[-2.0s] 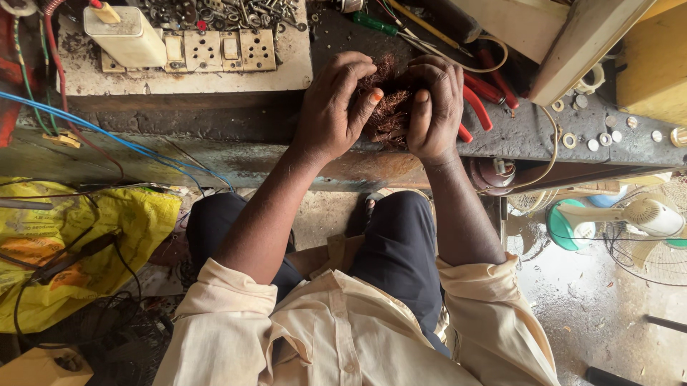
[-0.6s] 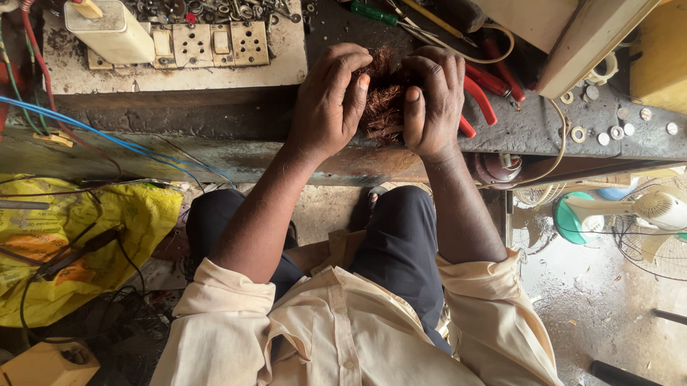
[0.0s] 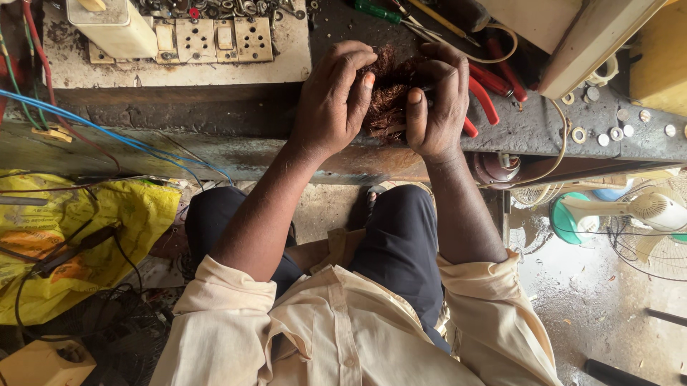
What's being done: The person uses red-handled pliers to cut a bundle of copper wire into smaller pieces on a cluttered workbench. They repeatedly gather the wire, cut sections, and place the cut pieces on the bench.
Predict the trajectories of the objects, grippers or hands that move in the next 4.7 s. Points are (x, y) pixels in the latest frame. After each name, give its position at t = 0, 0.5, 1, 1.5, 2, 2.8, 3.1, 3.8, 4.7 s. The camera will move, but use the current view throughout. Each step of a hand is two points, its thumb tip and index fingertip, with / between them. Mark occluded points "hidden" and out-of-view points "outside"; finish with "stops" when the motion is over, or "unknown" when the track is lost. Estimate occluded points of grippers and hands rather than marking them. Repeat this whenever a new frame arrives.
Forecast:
copper wire bundle on metal core: (389, 94) (391, 93) (397, 93) (393, 96) (388, 95) (404, 106) (405, 110) (400, 104) (398, 90)
left hand: (370, 75)/(371, 57) (371, 75)/(373, 57) (371, 76)/(373, 57) (371, 80)/(367, 59) (379, 122)/(375, 69) (407, 159)/(382, 96) (401, 174)/(387, 95) (387, 150)/(393, 89) (403, 135)/(381, 83)
right hand: (413, 88)/(423, 62) (414, 87)/(413, 51) (452, 82)/(437, 57) (447, 82)/(440, 59) (400, 182)/(417, 160) (337, 248)/(338, 234) (339, 241)/(347, 224) (362, 251)/(373, 236) (409, 207)/(420, 191)

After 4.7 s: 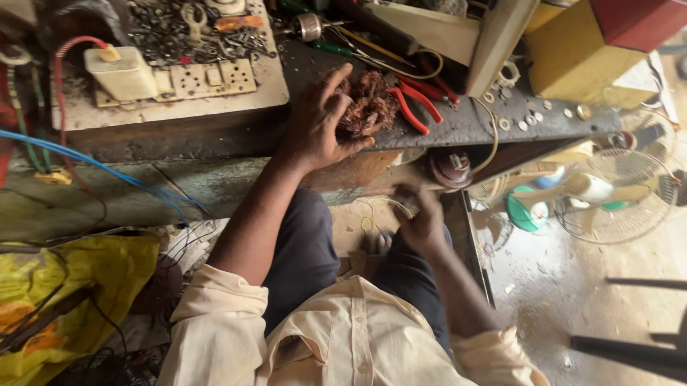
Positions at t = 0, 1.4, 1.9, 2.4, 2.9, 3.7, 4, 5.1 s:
red-handled cutting pliers: (410, 102) (410, 102) (409, 98) (425, 125) (381, 192) (378, 163) (378, 162) (366, 174)
left hand: (372, 140)/(345, 101) (353, 118)/(343, 111) (356, 123)/(346, 113) (353, 120)/(341, 111) (353, 120)/(343, 109) (354, 121)/(343, 110) (354, 121)/(343, 108) (360, 121)/(344, 113)
right hand: (390, 204)/(396, 187) (382, 128)/(406, 99) (402, 123)/(422, 93) (427, 144)/(437, 122) (380, 206)/(371, 187) (376, 176)/(372, 165) (372, 174)/(366, 166) (349, 190)/(351, 180)

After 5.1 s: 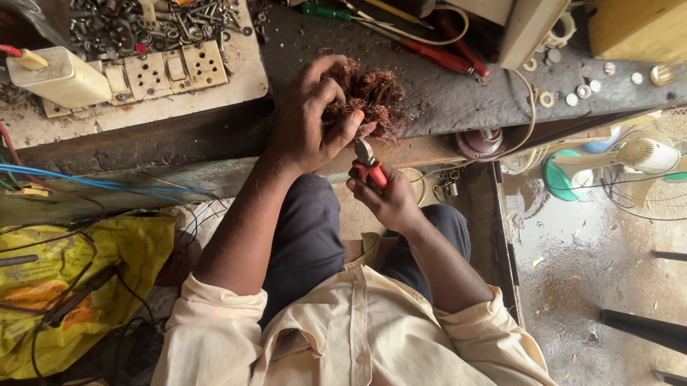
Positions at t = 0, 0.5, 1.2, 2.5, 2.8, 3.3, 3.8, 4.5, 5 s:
left hand: (356, 113)/(337, 102) (356, 106)/(339, 100) (355, 99)/(339, 96) (356, 99)/(337, 98) (354, 100)/(336, 98) (350, 100)/(336, 98) (349, 99)/(335, 99) (347, 97)/(336, 96) (344, 98)/(333, 95)
right hand: (350, 185)/(354, 172) (344, 169)/(351, 161) (365, 185)/(380, 154) (359, 181)/(366, 159) (349, 168)/(353, 155) (342, 162)/(343, 158) (343, 168)/(344, 165) (335, 169)/(338, 164) (348, 186)/(345, 183)

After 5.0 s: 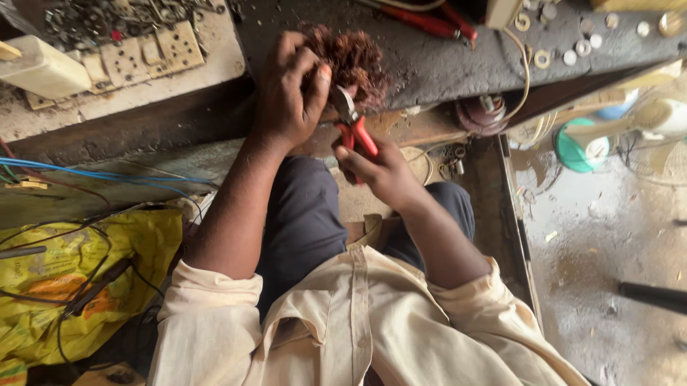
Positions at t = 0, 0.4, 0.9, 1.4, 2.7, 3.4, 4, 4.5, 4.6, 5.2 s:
red-handled cutting pliers: (352, 127) (360, 200) (424, 92) (410, 115) (370, 138) (360, 146) (340, 152) (350, 190) (359, 196) (357, 171)
left hand: (324, 65)/(314, 64) (326, 63)/(313, 64) (326, 69)/(314, 65) (327, 71)/(313, 72) (336, 76)/(315, 71) (329, 75)/(313, 77) (326, 66)/(315, 72) (329, 77)/(315, 84) stops
right hand: (337, 160)/(335, 157) (350, 219)/(344, 203) (420, 112)/(400, 94) (413, 135)/(396, 113) (376, 156)/(365, 143) (352, 168)/(350, 163) (331, 164)/(333, 151) (351, 218)/(341, 196) (364, 217)/(353, 198) (359, 202)/(348, 176)

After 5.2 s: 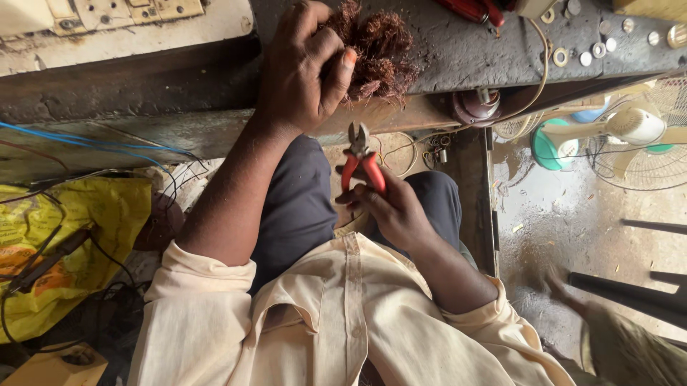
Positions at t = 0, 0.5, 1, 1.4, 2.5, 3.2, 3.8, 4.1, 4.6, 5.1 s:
copper wire bundle on metal core: (374, 54) (372, 54) (377, 50) (379, 49) (380, 51) (375, 49) (377, 49) (376, 48) (377, 45) (380, 66)
red-handled cutting pliers: (361, 160) (368, 136) (363, 138) (365, 135) (359, 121) (370, 132) (370, 121) (371, 120) (366, 118) (363, 130)
right hand: (360, 192)/(350, 164) (364, 166)/(360, 140) (359, 157)/(348, 142) (348, 160)/(345, 146) (341, 127)/(349, 115) (359, 151)/(356, 136) (359, 141)/(358, 133) (360, 140)/(357, 121) (348, 136)/(354, 115) (345, 130)/(351, 119)

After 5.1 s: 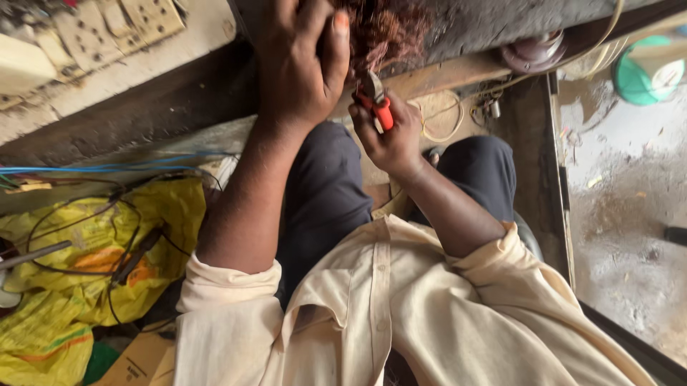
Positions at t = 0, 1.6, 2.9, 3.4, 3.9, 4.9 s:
copper wire bundle on metal core: (378, 30) (380, 13) (399, 7) outside outside (420, 4)
red-handled cutting pliers: (378, 103) (386, 79) (444, 78) (429, 66) (406, 73) (413, 72)
left hand: (343, 19)/(335, 17) outside (425, 62)/outside (438, 48)/outside (428, 40)/outside (444, 46)/outside
right hand: (357, 107)/(362, 93) (369, 88)/(385, 77) (447, 85)/(429, 98) (413, 78)/(400, 91) (396, 87)/(377, 86) (413, 78)/(386, 77)

